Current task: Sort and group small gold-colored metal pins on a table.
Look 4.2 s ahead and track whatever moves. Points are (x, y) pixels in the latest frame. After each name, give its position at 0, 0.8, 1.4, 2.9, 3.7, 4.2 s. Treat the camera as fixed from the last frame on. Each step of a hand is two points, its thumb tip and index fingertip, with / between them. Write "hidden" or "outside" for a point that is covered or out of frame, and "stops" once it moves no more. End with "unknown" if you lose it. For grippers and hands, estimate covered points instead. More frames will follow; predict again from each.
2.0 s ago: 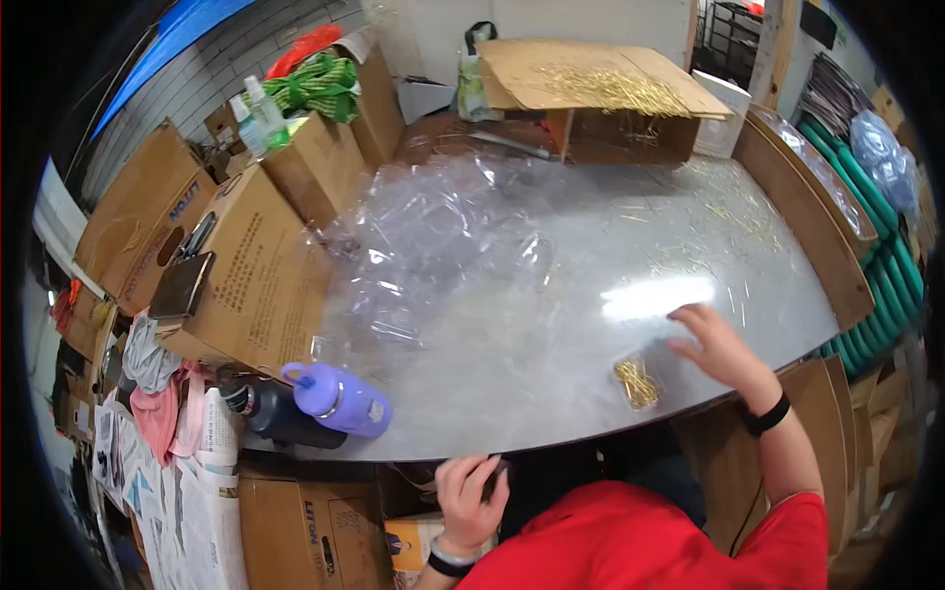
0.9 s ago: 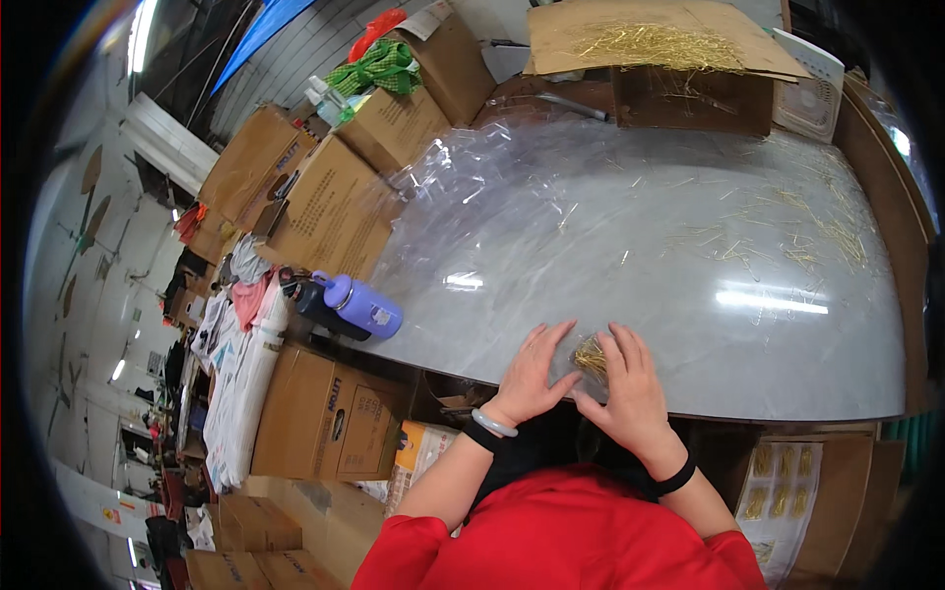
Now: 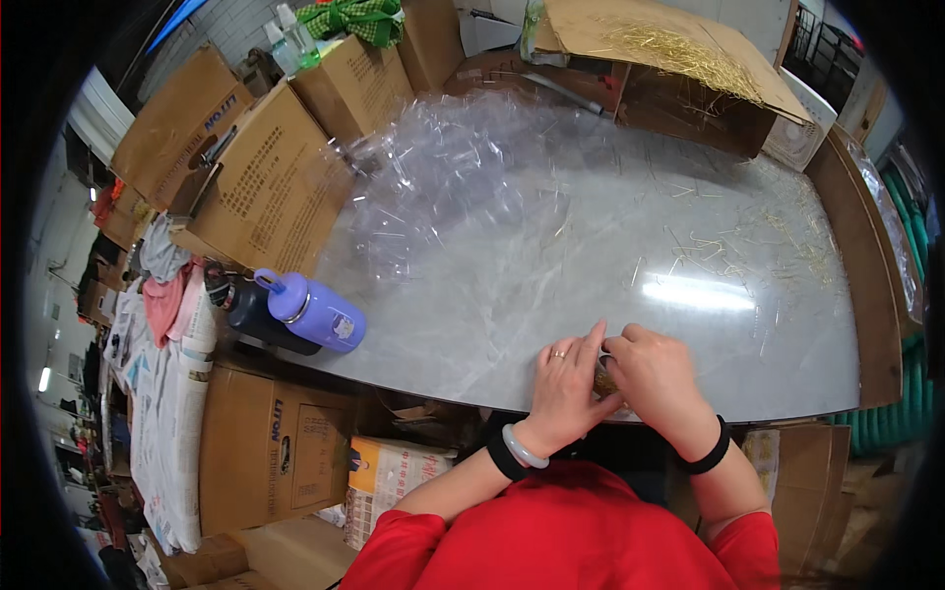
clear plastic tray of gold pins: (604, 378) (622, 389) (625, 397) (615, 393) (599, 382) (598, 395)
left hand: (619, 392)/(601, 320) (618, 394)/(605, 328) (622, 414)/(629, 372) (613, 415)/(612, 363) (596, 401)/(607, 337) (592, 391)/(607, 356)
right hand: (613, 361)/(612, 354) (661, 358)/(658, 350) (644, 394)/(649, 385) (628, 399)/(641, 385) (608, 417)/(613, 371) (589, 413)/(601, 368)

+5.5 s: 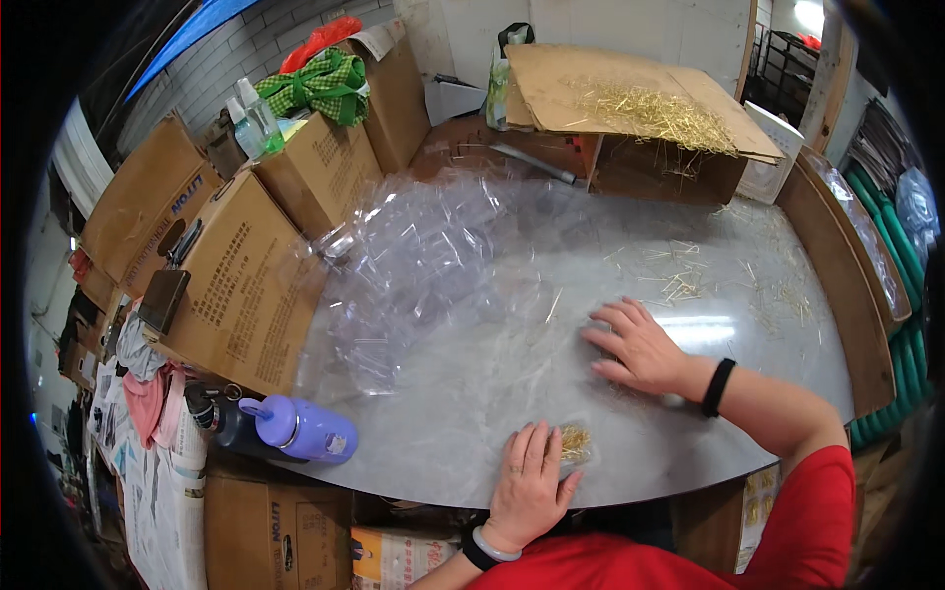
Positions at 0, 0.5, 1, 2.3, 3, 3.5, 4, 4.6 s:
clear plastic tray of gold pins: (570, 444) (570, 442) (551, 428) (543, 430) stops
small bunch of loose gold pins: hidden (619, 421) (632, 440) (639, 449) (635, 463) (636, 456) (632, 462) (604, 473)
left hand: (573, 473)/(555, 433) (573, 471)/(553, 432) (550, 458)/(536, 423) (623, 477)/(637, 434) (612, 473)/(635, 430) (617, 476)/(638, 426) (609, 475)/(631, 422) (579, 494)/(584, 456)
right hand: (596, 368)/(587, 329) (634, 440)/(623, 385) (646, 460)/(638, 428) (658, 446)/(666, 420) (651, 479)/(656, 447) (649, 470)/(639, 430) (645, 474)/(649, 431) (621, 480)/(619, 456)

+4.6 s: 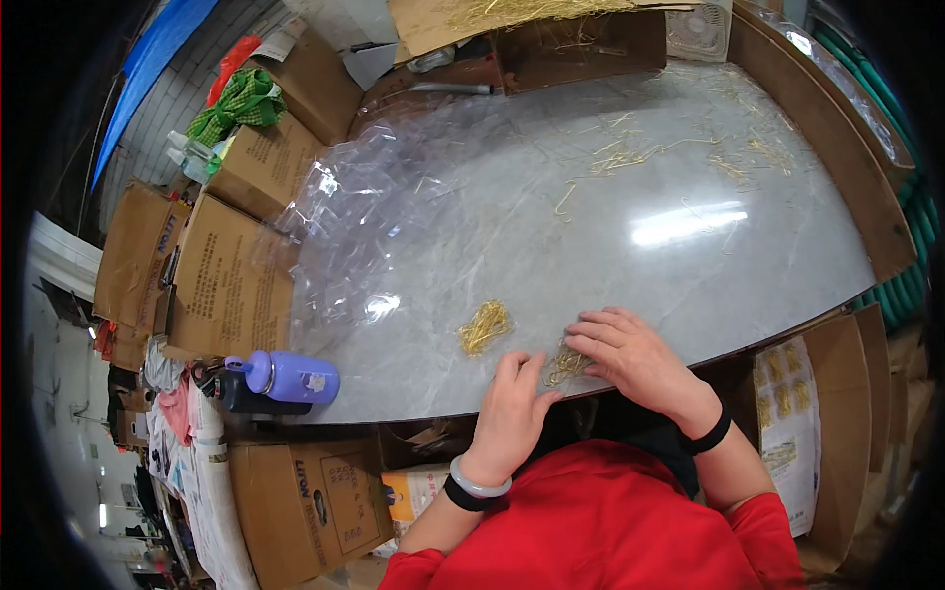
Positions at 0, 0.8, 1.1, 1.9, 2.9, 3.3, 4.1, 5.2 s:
small bunch of loose gold pins: (567, 364) (604, 341) (612, 341) (609, 352) (613, 350) (609, 352) (618, 352) (609, 354)
left hand: (549, 392)/(539, 349) (593, 376)/(587, 318) (596, 368)/(603, 325) (585, 371)/(598, 341) (594, 367)/(599, 335) (594, 365)/(595, 331) (595, 367)/(611, 327) (579, 374)/(601, 325)
right hand: (590, 371)/(575, 342) (612, 360)/(607, 323) (622, 379)/(625, 324) (667, 258)/(675, 215) (649, 297)/(624, 271) (640, 311)/(616, 295) (627, 353)/(627, 342) (615, 382)/(625, 322)

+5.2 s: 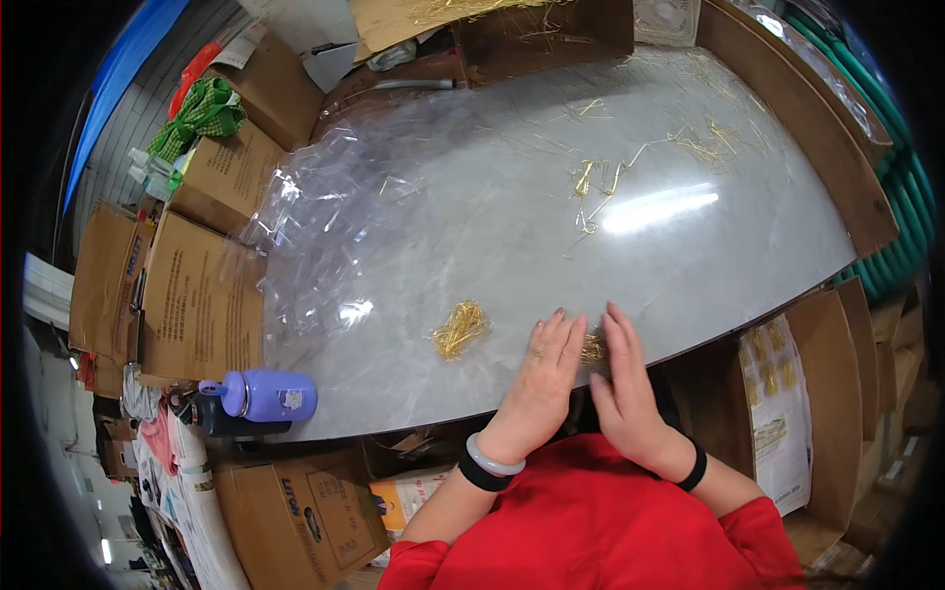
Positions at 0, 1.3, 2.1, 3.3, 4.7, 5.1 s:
clear plastic tray of gold pins: (459, 329) (474, 331) (544, 430) (566, 347) (567, 355) (560, 360)
small bunch of loose gold pins: (592, 348) (559, 346) hidden hidden hidden hidden
left hand: (562, 370)/(582, 319) (444, 351)/(449, 354) (529, 428)/(534, 430) (556, 366)/(538, 321) (561, 373)/(554, 344) (572, 387)/(543, 327)
right hand: (600, 376)/(606, 314) (585, 354)/(577, 334) (580, 428)/(559, 409) (589, 362)/(593, 313) (592, 362)/(584, 348) (575, 372)/(573, 351)

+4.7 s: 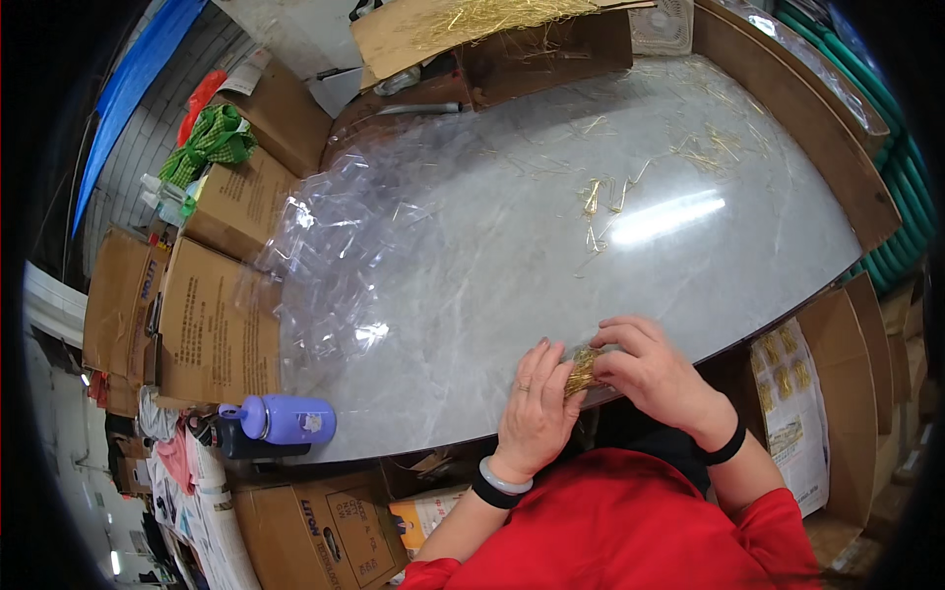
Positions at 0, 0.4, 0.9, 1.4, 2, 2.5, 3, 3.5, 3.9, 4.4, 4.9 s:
clear plastic tray of gold pins: (582, 372) (575, 377) (578, 374) (575, 373) (578, 368) (579, 364) (587, 361) (585, 366) (602, 339) (605, 339) (611, 343)
left hand: (577, 389)/(569, 361) (588, 403)/(558, 346) (581, 405)/(552, 348) (581, 407)/(545, 344) (579, 420)/(542, 341) (583, 422)/(540, 336) (578, 382)/(566, 336) (594, 408)/(561, 338) (584, 404)/(543, 336) (605, 398)/(583, 343) (606, 406)/(579, 340)
right hand: (606, 377)/(598, 364) (590, 388)/(588, 368) (593, 390)/(584, 368) (576, 384)/(574, 363) (569, 394)/(578, 361) (567, 392)/(579, 340) (593, 386)/(589, 345) (578, 398)/(574, 349) (593, 368)/(589, 322) stops

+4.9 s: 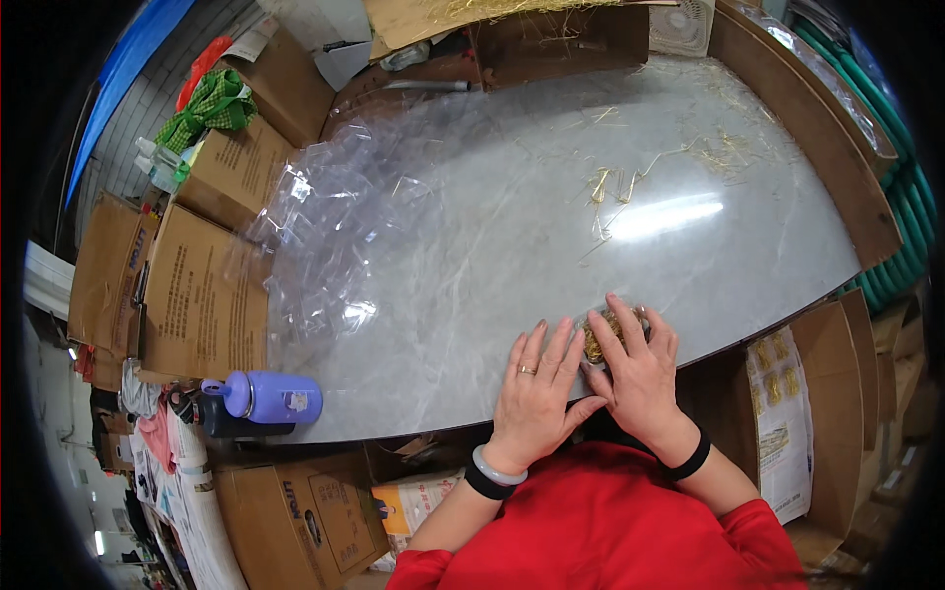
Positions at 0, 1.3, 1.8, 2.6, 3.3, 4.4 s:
left hand: (602, 399)/(578, 330) (602, 386)/(568, 295) (594, 393)/(557, 296) (601, 367)/(585, 307) (570, 347)/(544, 309) (619, 385)/(605, 329)
right hand: (593, 364)/(595, 316) (595, 367)/(610, 312) (596, 362)/(596, 314) (606, 365)/(603, 297) (650, 327)/(654, 307) (653, 342)/(652, 329)

